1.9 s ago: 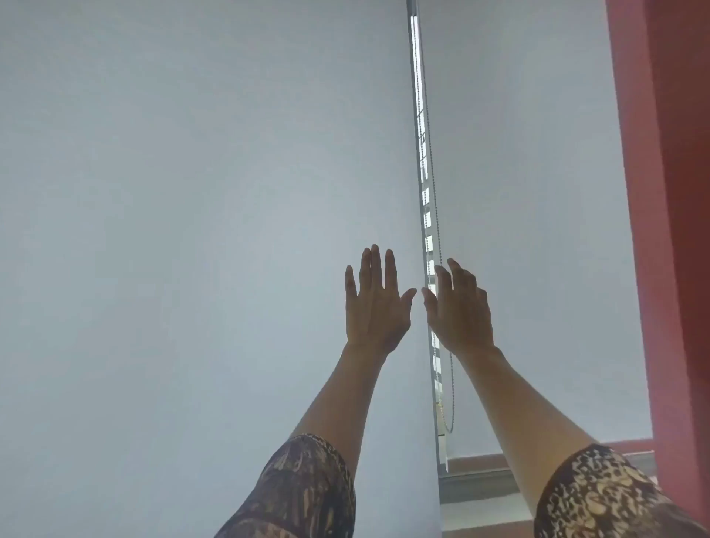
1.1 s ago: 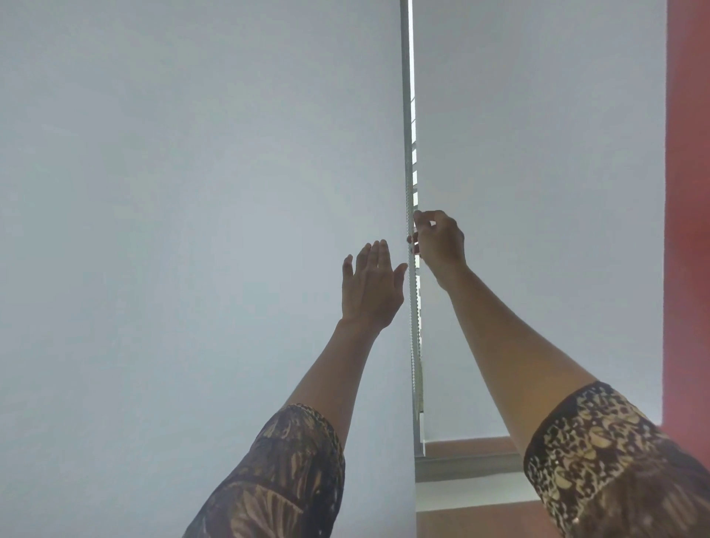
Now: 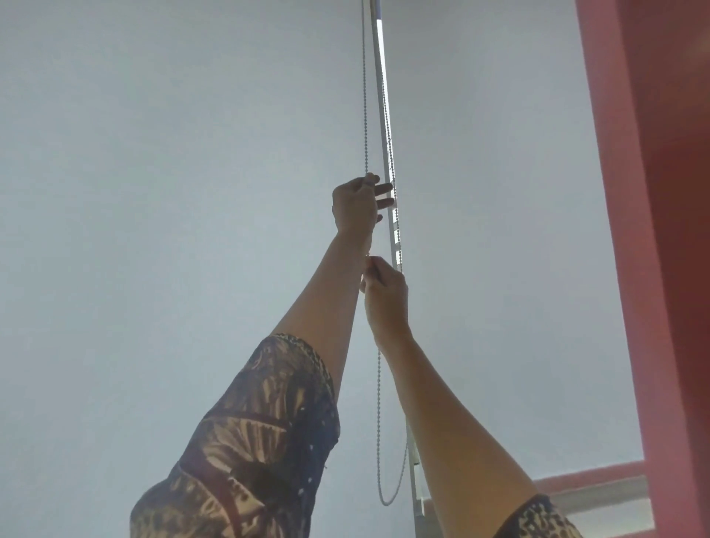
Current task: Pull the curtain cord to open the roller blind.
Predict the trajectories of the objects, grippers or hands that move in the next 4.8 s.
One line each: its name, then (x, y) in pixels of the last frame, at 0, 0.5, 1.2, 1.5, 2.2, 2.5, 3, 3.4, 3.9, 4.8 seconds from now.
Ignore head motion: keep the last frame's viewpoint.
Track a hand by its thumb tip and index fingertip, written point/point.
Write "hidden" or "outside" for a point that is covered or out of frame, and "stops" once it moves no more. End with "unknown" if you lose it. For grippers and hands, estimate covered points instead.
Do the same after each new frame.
beaded blind cord: (367, 250) (371, 256) (361, 267) (358, 255) (373, 281) (371, 283) (373, 287) (381, 293) (367, 298) (367, 310)
grey roller blind: (194, 266) (178, 269) (168, 281) (165, 293) (158, 325) (144, 342) (149, 349) (169, 344) (187, 349) (207, 343)
left hand: (367, 179)/(379, 182) (372, 185)/(380, 189) (364, 209)/(380, 207) (355, 261)/(368, 250) (371, 332)/(383, 328) (370, 340)/(380, 345) (374, 364)/(383, 375) (379, 375)/(390, 381) (357, 272)/(373, 275) (368, 244)/(381, 248)
right hand: (369, 271)/(361, 287) (374, 304)/(363, 321) (364, 342)/(356, 361) (364, 372)/(357, 390) (377, 215)/(368, 229) (371, 207)/(362, 209) (371, 199)/(360, 205) (379, 235)/(365, 238) (374, 331)/(362, 338) (374, 414)/(365, 427)

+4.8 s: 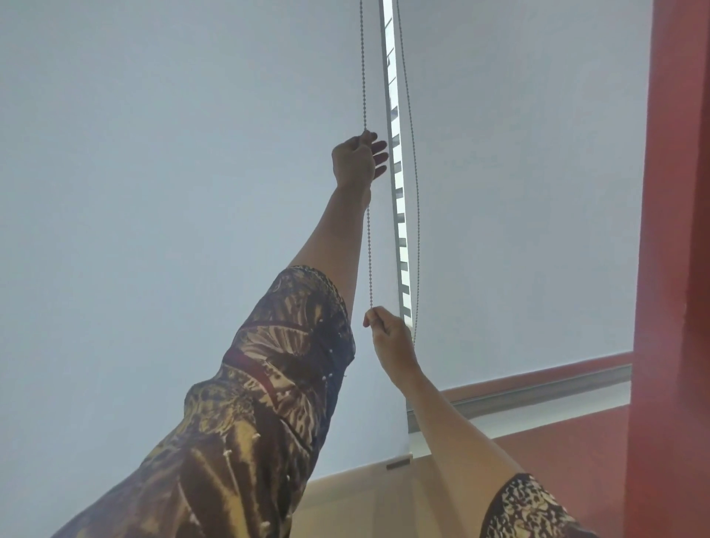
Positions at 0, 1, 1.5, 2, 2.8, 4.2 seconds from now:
beaded blind cord: (368, 216) (374, 209) (381, 206) (369, 198) (372, 218) (387, 212)
grey roller blind: (197, 246) (191, 235) (189, 231) (202, 212) (207, 186) (198, 134)
left hand: (369, 141)/(382, 147) (368, 269)/(385, 259) (375, 306)/(390, 303) (369, 355)/(381, 363) (364, 182)/(379, 188) (388, 294)/(397, 302)
right hand: (376, 320)/(367, 332) (394, 199)/(383, 203) (377, 114)/(362, 123) (373, 219)/(362, 224) (378, 316)/(370, 330) (379, 118)/(370, 129)

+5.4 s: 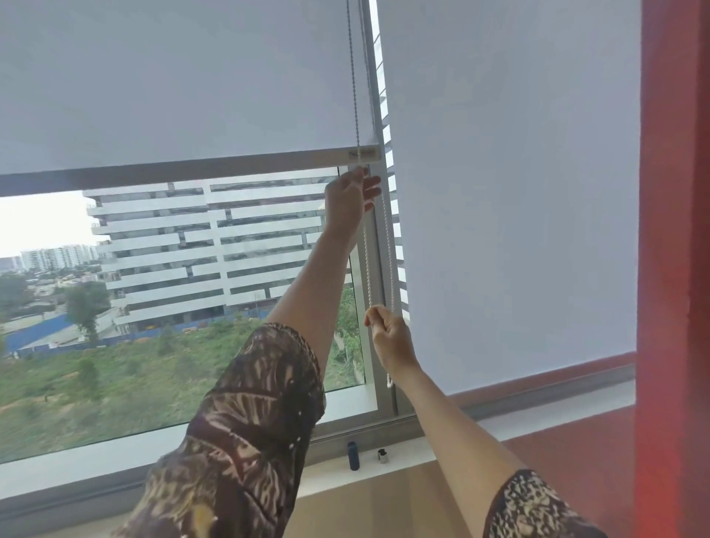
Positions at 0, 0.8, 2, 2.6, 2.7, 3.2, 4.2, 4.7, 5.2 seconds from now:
beaded blind cord: (365, 227) (358, 230) (374, 228) (369, 220) (367, 211) (368, 211) (372, 225) (354, 183) (364, 204)
grey roller blind: (183, 91) (180, 65) (144, 5) hidden hidden hidden hidden hidden hidden
left hand: (361, 172)/(373, 174) (347, 188)/(362, 185) (380, 343)/(389, 353) (356, 246)/(371, 252) (361, 220)/(378, 225) (369, 236)/(383, 232) (372, 313)/(383, 318) (375, 339)/(386, 343) (354, 200)/(369, 199)
right hand: (374, 315)/(369, 330) (378, 362)/(375, 380) (363, 142)/(346, 152) (372, 278)/(363, 290) (375, 288)/(365, 299) (375, 346)/(373, 364) (368, 168)/(358, 176) (355, 194)/(343, 207) (370, 277)/(363, 289)

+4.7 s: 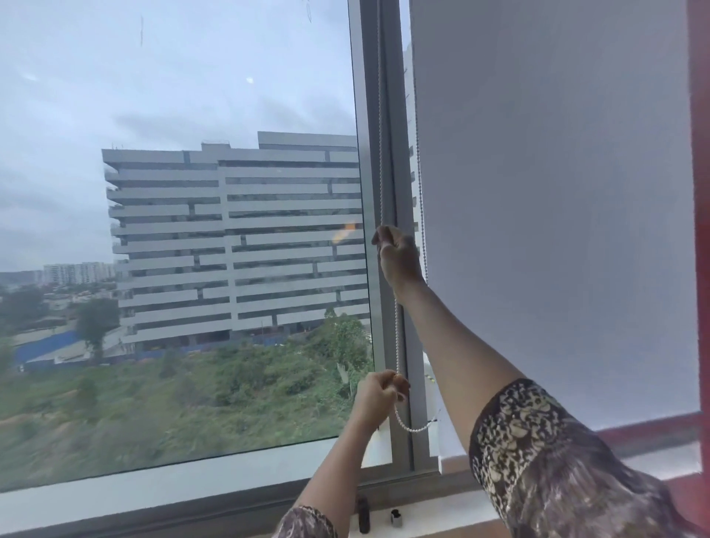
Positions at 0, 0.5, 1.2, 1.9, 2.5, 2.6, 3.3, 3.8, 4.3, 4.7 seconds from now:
beaded blind cord: (384, 222) (393, 243) (385, 255) (383, 241) (377, 265) (376, 274) (361, 286) (370, 286) (369, 297) (372, 303)
left hand: (396, 385)/(408, 391) (383, 238)/(398, 238) (383, 323)/(397, 321) (382, 331)/(393, 335) (372, 418)/(381, 423) (371, 432)/(378, 439) (358, 437)/(362, 443) (370, 426)/(375, 431) (366, 413)/(368, 415) (364, 398)/(363, 398)
right hand: (386, 232)/(372, 245) (395, 318)/(388, 331) (388, 414)/(385, 431) (387, 271)/(377, 278) (374, 351)/(368, 358) (371, 368)/(369, 368) (368, 401)/(369, 399) (365, 409)/(366, 412) (367, 403)/(366, 402) (370, 401)/(370, 402)

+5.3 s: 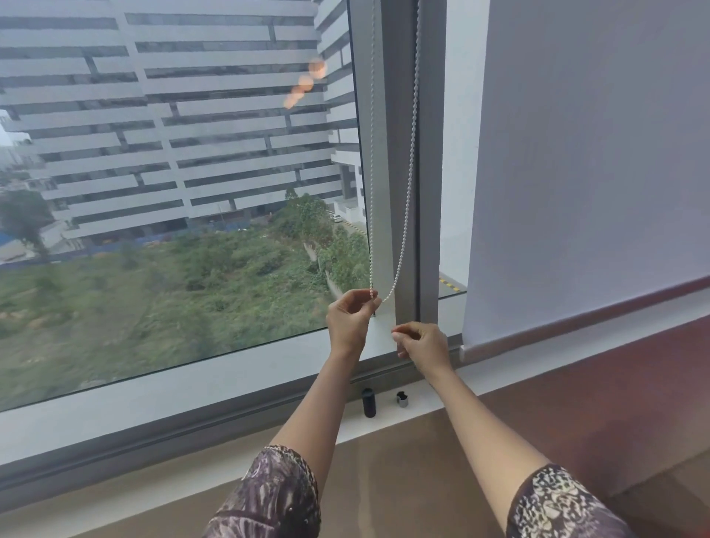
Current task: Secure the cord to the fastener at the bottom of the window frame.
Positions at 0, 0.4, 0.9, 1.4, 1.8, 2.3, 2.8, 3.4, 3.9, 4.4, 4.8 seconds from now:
beaded blind cord: (399, 166) (383, 177) (380, 174) (374, 159) (381, 135) (378, 139) (373, 152) (382, 144) (380, 156) (374, 162) (374, 166)
small silver and black cord clip: (402, 399) (402, 399) (401, 390) (395, 320) (383, 289) (378, 303) (373, 309) (382, 311) (383, 312) (377, 310) (377, 310)
left hand: (379, 301)/(378, 297) (385, 306)/(383, 301) (383, 307)/(380, 303) (378, 307)/(376, 304) (385, 312)/(381, 311) (382, 317)/(381, 315) (376, 326)/(373, 312) (384, 318)/(384, 316) (376, 320)/(379, 323) (364, 389)/(364, 378) (377, 410)/(366, 395)
right hand: (396, 336)/(393, 334) (404, 397)/(395, 384) (398, 394)/(395, 388) (393, 326)/(391, 313) (382, 297)/(382, 281) (374, 311)/(371, 293) (370, 317)/(365, 300) (382, 320)/(376, 306) (376, 322)/(378, 311) stops

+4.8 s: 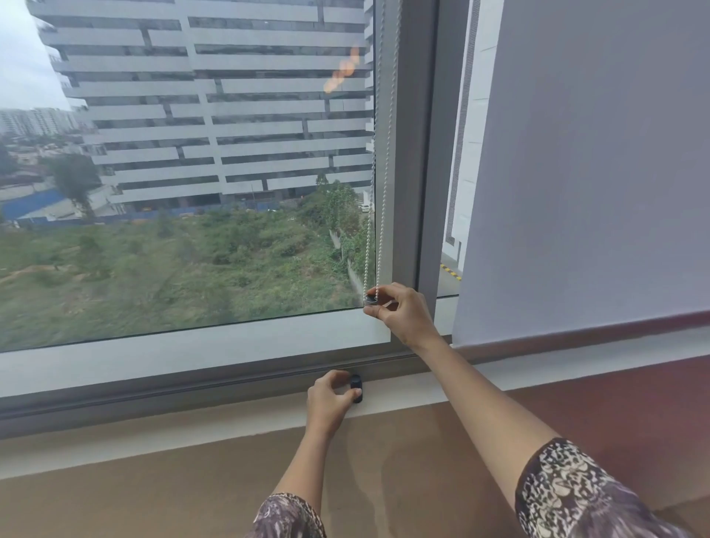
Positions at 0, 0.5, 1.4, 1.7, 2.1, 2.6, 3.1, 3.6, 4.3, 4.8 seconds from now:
beaded blind cord: (382, 155) (385, 165) (397, 141) (396, 142) (396, 146) (404, 148) (402, 148) (395, 148) (402, 137) (403, 120)
small silver and black cord clip: (372, 300) (376, 302) (386, 304) (384, 306) (384, 308) (388, 303) (387, 301) (380, 301) (388, 307) (384, 318)
black cord weight fastener: (356, 388) (356, 387) (372, 330) (374, 324) (371, 326) (378, 323) (377, 321) (370, 319) (386, 328) (383, 340)
left hand: (360, 396)/(353, 380) (367, 393)/(358, 382) (387, 335)/(377, 330) (389, 326)/(381, 323) (392, 322)/(387, 320) (395, 324)/(396, 320) (391, 318)/(391, 320) (388, 319)/(387, 315) (390, 329)/(391, 317) (378, 365)/(373, 349)
right hand: (365, 310)/(368, 297) (369, 312)/(372, 298) (378, 315)/(381, 303) (378, 317)/(380, 305) (380, 319)/(380, 307) (384, 315)/(386, 303) (380, 311)/(386, 301) (377, 307)/(375, 296) (383, 324)/(382, 314) (380, 363)/(376, 373)

